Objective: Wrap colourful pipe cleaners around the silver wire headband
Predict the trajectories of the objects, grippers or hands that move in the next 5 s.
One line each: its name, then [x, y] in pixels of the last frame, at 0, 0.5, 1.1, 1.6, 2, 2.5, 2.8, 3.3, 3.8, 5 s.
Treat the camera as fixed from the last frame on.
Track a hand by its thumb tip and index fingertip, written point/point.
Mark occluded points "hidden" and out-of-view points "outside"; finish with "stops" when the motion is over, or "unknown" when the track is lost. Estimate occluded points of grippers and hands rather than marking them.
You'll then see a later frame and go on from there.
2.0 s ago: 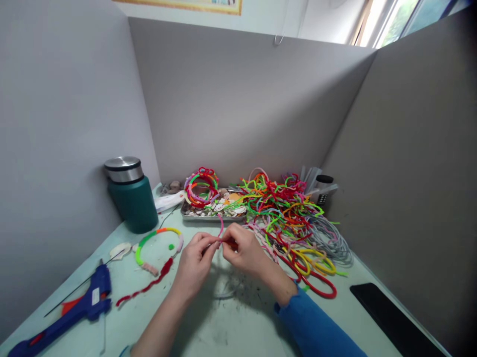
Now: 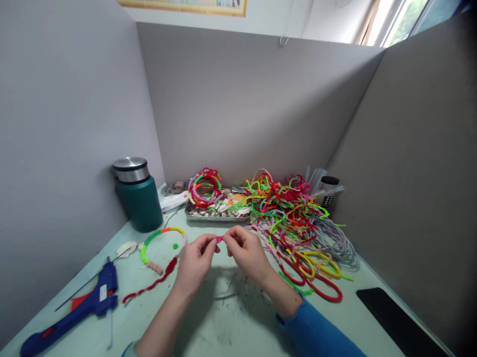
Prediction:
silver wire headband: [224, 268] [226, 270] [227, 273] [228, 273] [225, 272] [223, 274] [223, 275] [224, 276] [225, 277] [226, 279]
pink pipe cleaner: [221, 239] [228, 240] [235, 235] [237, 232] [239, 223] [239, 225] [241, 228] [243, 230] [244, 232] [245, 236]
left hand: [217, 240]/[220, 242] [226, 249]/[229, 244] [228, 250]/[230, 250] [225, 248]/[227, 250] [223, 243]/[224, 249] [220, 241]/[219, 253] [219, 242]/[219, 248] [219, 244]/[218, 250] [219, 246]/[219, 250] [223, 243]/[221, 246]
right hand: [227, 238]/[225, 246] [230, 233]/[228, 240] [232, 234]/[230, 240] [232, 231]/[233, 228] [225, 246]/[223, 242] [225, 247]/[223, 248] stops

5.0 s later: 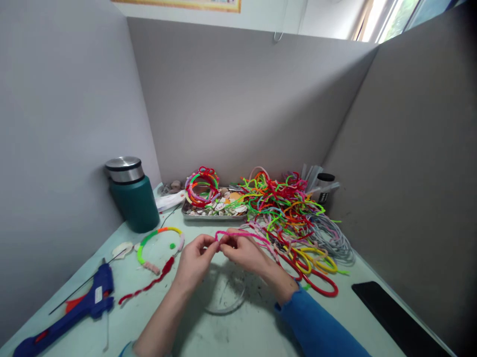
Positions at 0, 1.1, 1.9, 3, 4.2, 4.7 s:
pink pipe cleaner: [241, 234] [232, 222] [221, 244] [221, 253] [222, 255] [221, 264]

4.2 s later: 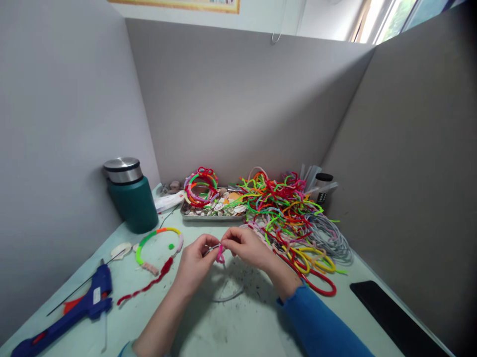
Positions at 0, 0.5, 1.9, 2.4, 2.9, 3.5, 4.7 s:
pink pipe cleaner: [221, 255] [219, 264] [192, 237] [195, 223] [194, 222] [199, 230] [219, 248]

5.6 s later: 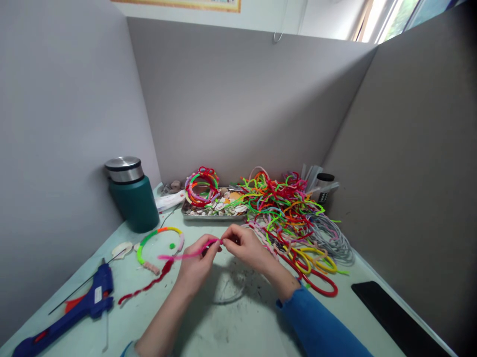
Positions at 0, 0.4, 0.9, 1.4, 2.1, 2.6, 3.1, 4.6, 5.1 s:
pink pipe cleaner: [191, 255] [188, 244] [186, 246] [186, 246] [184, 249] [186, 248] [186, 254] [199, 235] [203, 227]

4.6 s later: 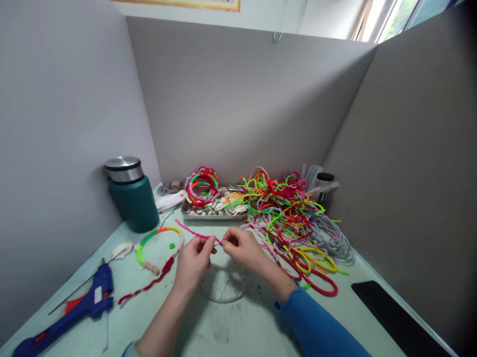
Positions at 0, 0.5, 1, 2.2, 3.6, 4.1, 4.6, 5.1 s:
pink pipe cleaner: [198, 235] [202, 227] [209, 232] [221, 243] [217, 270] [220, 269] [210, 272] [198, 239]
left hand: [216, 237]/[214, 245] [218, 244]/[224, 239] [219, 246]/[225, 239] [221, 243]/[222, 246] [225, 246]/[226, 252] [222, 248]/[224, 246] [225, 246]/[222, 246] [220, 243]/[219, 251]

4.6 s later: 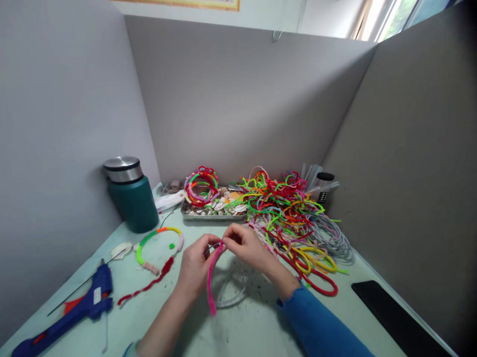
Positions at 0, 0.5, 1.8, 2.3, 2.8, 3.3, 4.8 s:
pink pipe cleaner: [210, 273] [198, 240] [201, 230] [205, 235] [219, 241] [218, 248] [224, 270]

